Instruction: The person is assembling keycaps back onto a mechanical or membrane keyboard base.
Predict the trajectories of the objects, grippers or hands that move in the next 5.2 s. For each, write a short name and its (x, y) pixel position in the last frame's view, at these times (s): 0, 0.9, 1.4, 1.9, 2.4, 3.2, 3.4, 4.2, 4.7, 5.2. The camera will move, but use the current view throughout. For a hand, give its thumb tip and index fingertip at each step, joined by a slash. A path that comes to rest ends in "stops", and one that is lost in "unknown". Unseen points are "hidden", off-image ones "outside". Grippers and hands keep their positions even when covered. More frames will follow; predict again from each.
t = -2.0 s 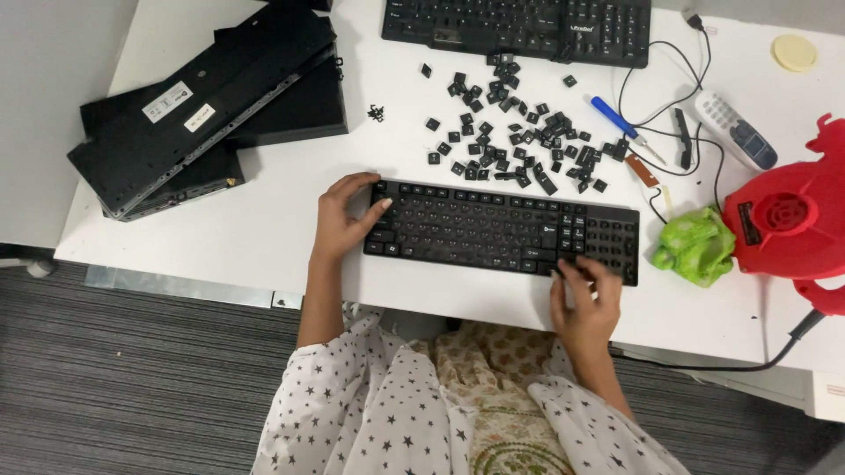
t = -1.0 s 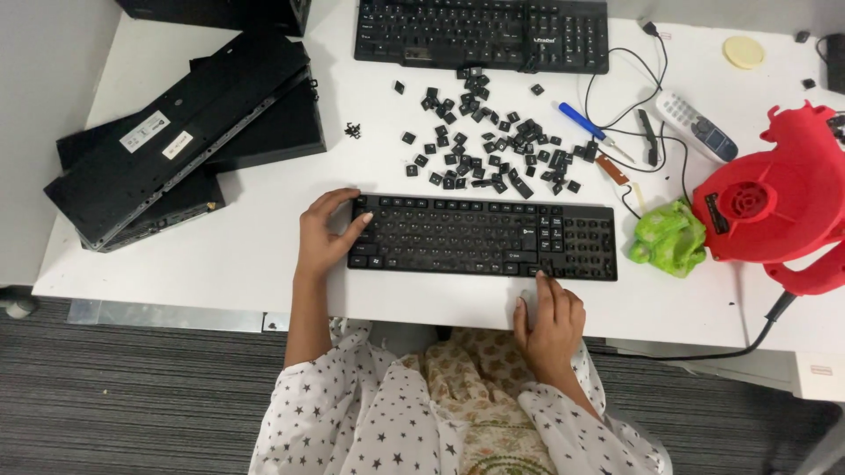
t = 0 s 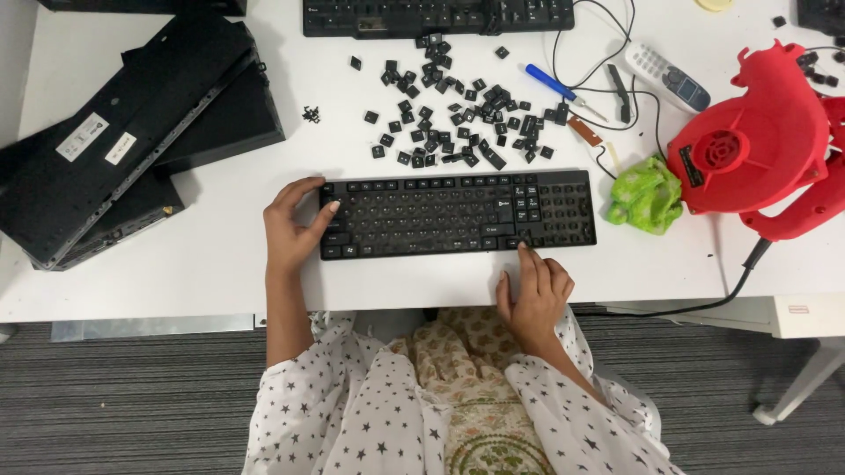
left hand: (336, 205)/(322, 181) (334, 207)/(320, 184) (344, 203)/(330, 181) (460, 215)/(433, 152) (474, 189)/(438, 129) (424, 197)/(374, 137) (386, 227)/(330, 181) (377, 222)/(342, 191) stops
right hand: (506, 273)/(523, 245) (503, 275)/(515, 250) (547, 239)/(554, 223) (504, 149)/(496, 135) (447, 129)/(447, 90) (453, 90)/(441, 64) (448, 78)/(444, 54) (447, 112)/(443, 81) (424, 112)/(420, 76) (392, 113)/(385, 77)

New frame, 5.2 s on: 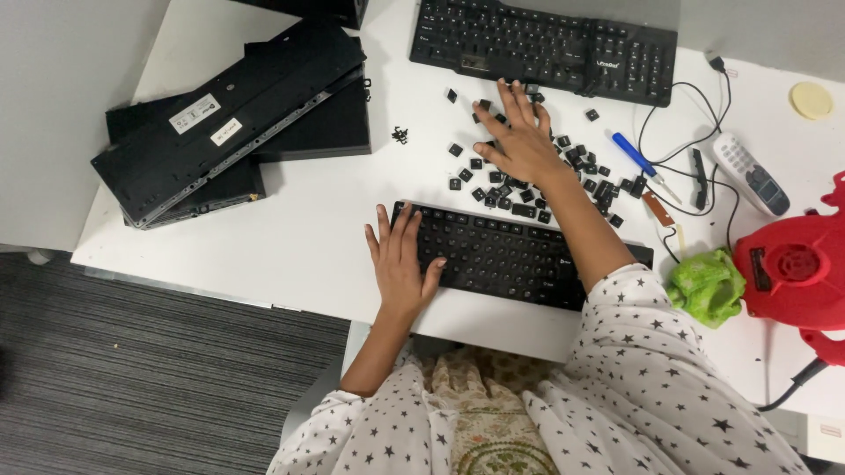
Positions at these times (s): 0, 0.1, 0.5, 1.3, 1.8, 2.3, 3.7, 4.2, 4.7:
left hand: (444, 253)/(415, 214) (442, 252)/(415, 214) (442, 252)/(416, 215) (441, 254)/(417, 217) (435, 255)/(413, 218) (433, 258)/(410, 218) stops
right hand: (474, 147)/(475, 108) (479, 142)/(485, 105) (477, 139)/(485, 101) (455, 132)/(467, 89) (604, 150)/(610, 125) (537, 209)/(538, 200) (592, 196)/(594, 186) (562, 248)/(567, 226) (643, 232)/(652, 209)

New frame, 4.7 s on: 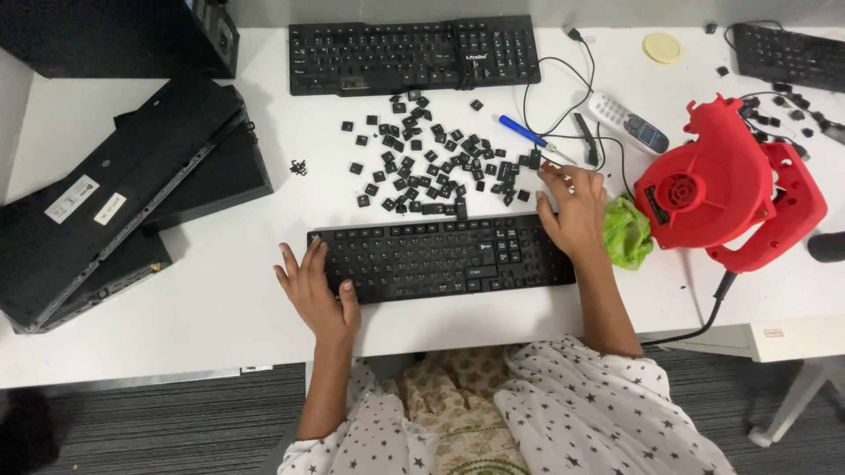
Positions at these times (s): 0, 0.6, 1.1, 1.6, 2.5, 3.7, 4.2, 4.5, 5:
small black keycap: (508, 198) (508, 198) (508, 198) (508, 198) (477, 197) (508, 274) (503, 282) (502, 282) (495, 281)
left hand: (343, 276)/(322, 244) (345, 274)/(324, 243) (344, 274)/(324, 244) (344, 274)/(325, 244) (344, 273)/(327, 243) (342, 269)/(325, 241) (342, 268)/(325, 239) (342, 266)/(326, 239) (364, 256)/(332, 237)
right hand: (540, 197)/(541, 174) (566, 181)/(556, 166) (514, 204)/(509, 195) (523, 186)/(517, 175) (485, 195)/(483, 188) (513, 279)/(508, 266) (509, 287)/(505, 274) stops

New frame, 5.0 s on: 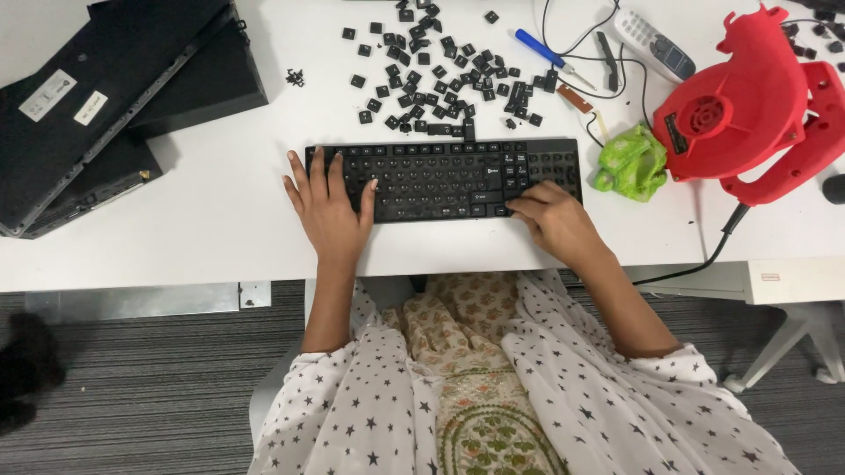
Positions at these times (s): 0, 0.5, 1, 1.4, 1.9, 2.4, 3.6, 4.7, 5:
right hand: (524, 216)/(513, 205) (516, 218)/(515, 207) (518, 215)/(514, 207) (518, 217)/(515, 209) (522, 213)/(516, 209) (526, 214)/(516, 211) (523, 202)/(518, 194) (404, 124)/(402, 113) (493, 110)/(496, 95)

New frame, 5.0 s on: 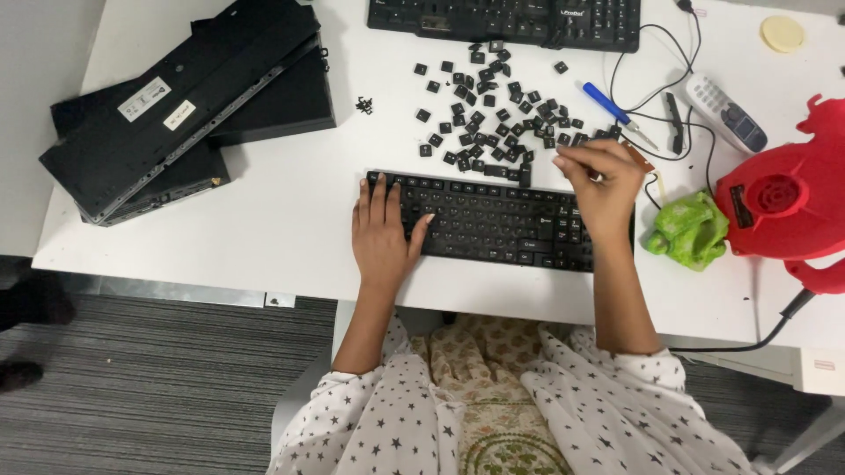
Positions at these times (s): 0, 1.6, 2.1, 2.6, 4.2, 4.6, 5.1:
right hand: (559, 159)/(563, 146) (638, 282)/(646, 276) (629, 283)/(638, 274) (627, 283)/(633, 274) (632, 288)/(639, 278) stops

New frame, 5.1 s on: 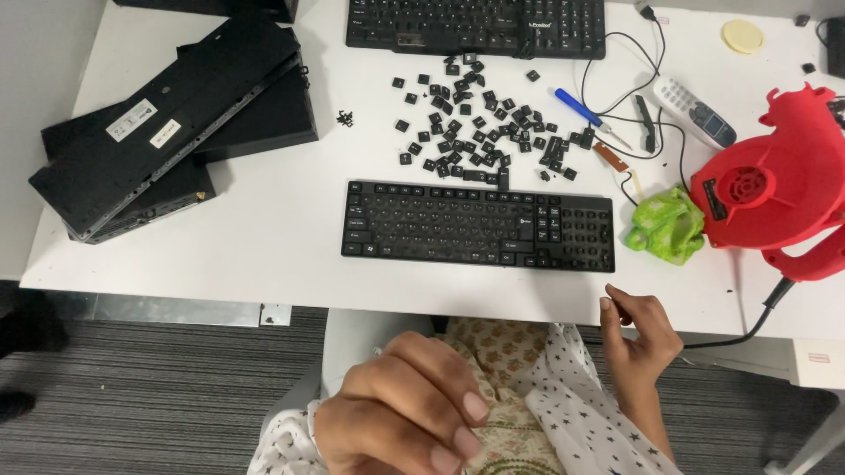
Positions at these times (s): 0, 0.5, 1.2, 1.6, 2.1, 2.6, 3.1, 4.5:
left hand: (447, 464)/(437, 458) (454, 448)/(446, 449) (413, 429)/(443, 421) (438, 340)/(477, 297) (534, 329)/(538, 307) (531, 323)/(529, 304) (531, 322)/(528, 304) (532, 330)/(524, 305)
right hand: (604, 297)/(610, 287) (604, 295)/(610, 285) (605, 292)/(611, 284) (607, 292)/(614, 282) (642, 291)/(649, 283) (691, 308)/(699, 303) (773, 334)/(778, 325) (647, 271)/(658, 260)

